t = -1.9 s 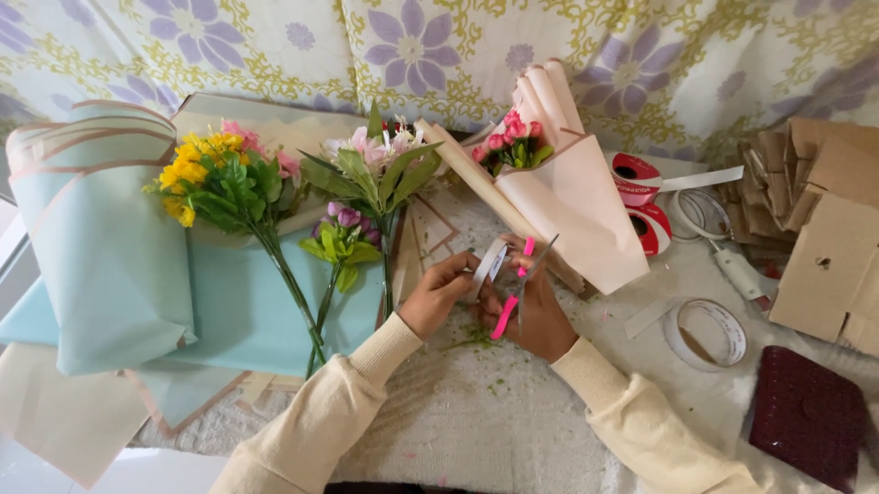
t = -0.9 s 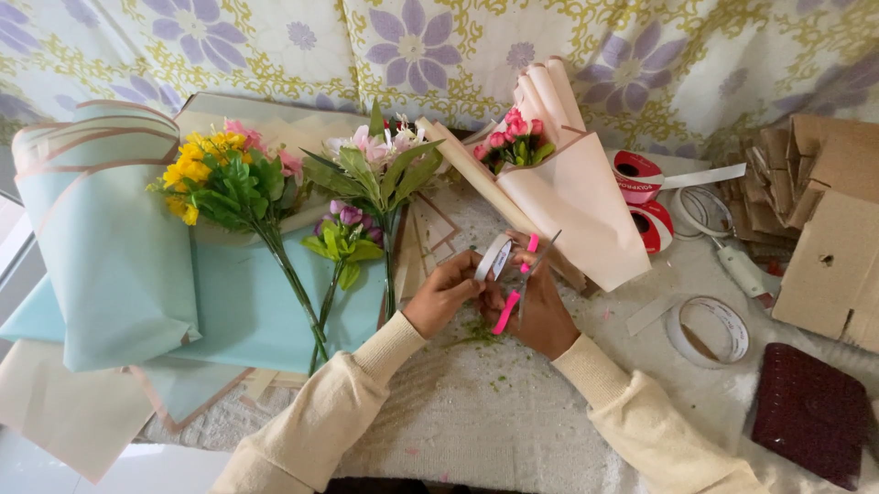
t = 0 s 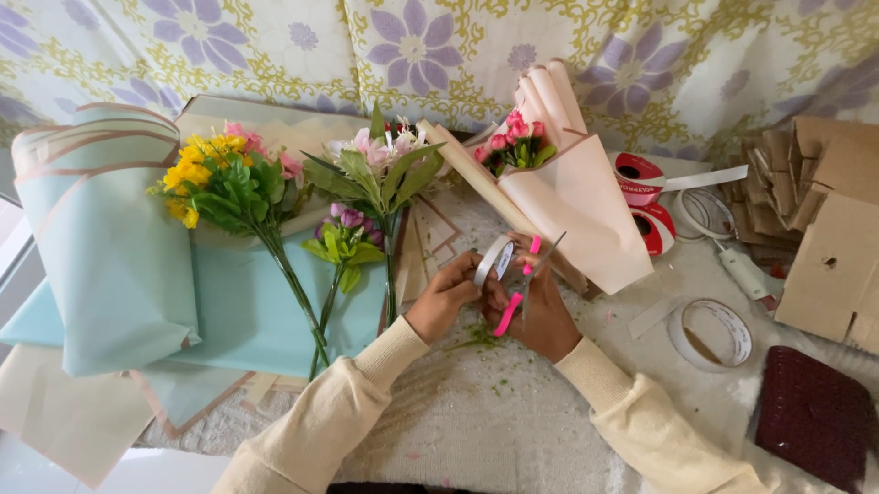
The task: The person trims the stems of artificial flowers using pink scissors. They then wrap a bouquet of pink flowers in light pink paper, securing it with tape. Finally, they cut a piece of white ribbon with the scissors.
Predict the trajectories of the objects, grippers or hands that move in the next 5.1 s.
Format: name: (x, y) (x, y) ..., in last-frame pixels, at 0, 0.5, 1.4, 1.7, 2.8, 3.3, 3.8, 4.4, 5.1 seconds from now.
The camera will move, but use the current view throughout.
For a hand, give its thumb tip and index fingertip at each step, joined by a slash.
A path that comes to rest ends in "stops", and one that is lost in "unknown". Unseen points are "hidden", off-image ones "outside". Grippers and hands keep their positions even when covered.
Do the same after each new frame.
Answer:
pink-handled scissors: (527, 277) (533, 278) (522, 313) (519, 310) (529, 304) (548, 302) (536, 293) (539, 292) (531, 291)
narrow white tape roll: (494, 261) (495, 268) (482, 269) (483, 270) (483, 271) (480, 281) stops
left hand: (484, 289)/(498, 281) (488, 294)/(491, 241) (496, 292)/(491, 229) (502, 294)/(492, 232) (503, 288)/(486, 234) (502, 299)/(498, 244) (502, 298)/(499, 245) (501, 294)/(493, 244) (505, 298)/(499, 250)
right hand: (474, 299)/(509, 261) (478, 308)/(510, 258) (498, 303)/(509, 295) (503, 300)/(506, 290) (502, 302)/(518, 290) (505, 290)/(524, 284) (516, 284)/(528, 279) (501, 284)/(524, 280) (517, 290)/(528, 280)

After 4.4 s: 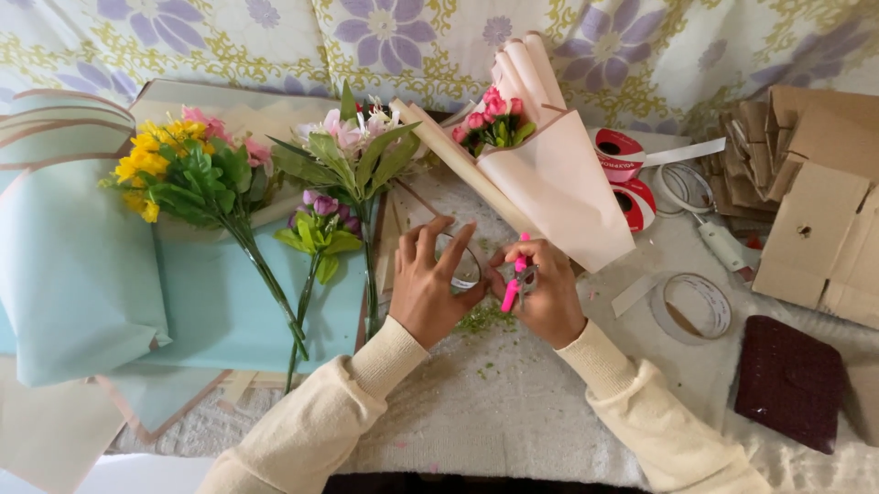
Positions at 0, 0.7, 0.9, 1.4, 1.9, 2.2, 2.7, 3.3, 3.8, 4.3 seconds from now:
pink-handled scissors: (521, 274) (513, 273) (515, 274) (514, 280) (522, 273) (522, 273) (514, 275) (542, 261) (537, 264) (535, 275)
narrow white tape roll: (459, 262) (464, 266) (465, 267) (461, 265) (458, 260) (459, 261) (465, 267) (474, 252) (482, 258) (483, 257)
left hand: (484, 279)/(473, 227) (487, 282)/(479, 233) (488, 283)/(479, 232) (483, 275)/(467, 225) (487, 274)/(468, 222) (488, 276)/(473, 226) (486, 279)/(480, 237) (491, 283)/(482, 214) (489, 282)/(499, 226) (480, 286)/(487, 218)
right hand: (483, 268)/(506, 263) (499, 273)/(509, 263) (498, 269)/(510, 261) (492, 276)/(505, 269) (486, 263)/(514, 260) (488, 266)/(512, 260) (497, 273)/(509, 263) (482, 275)/(526, 234) (469, 301)/(516, 249) (454, 298)/(510, 252)

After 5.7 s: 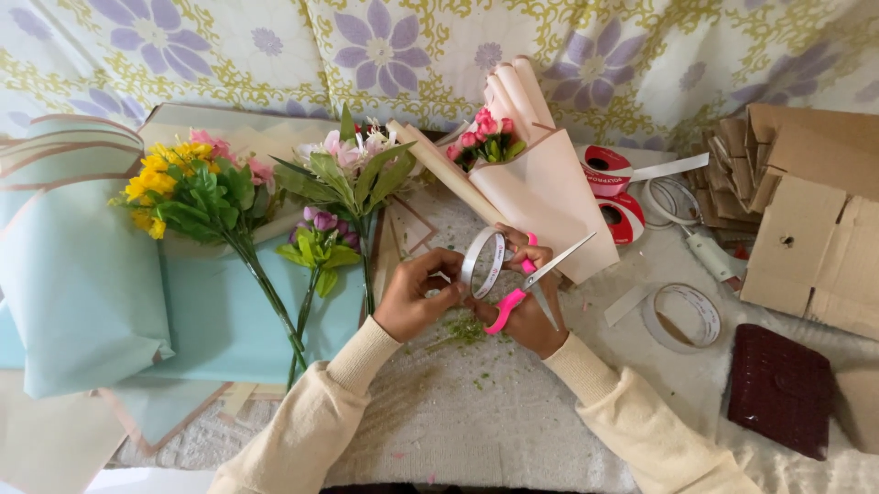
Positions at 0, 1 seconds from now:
narrow white tape roll: (483, 263) (503, 255)
right hand: (461, 298)/(512, 263) (468, 279)/(530, 267)

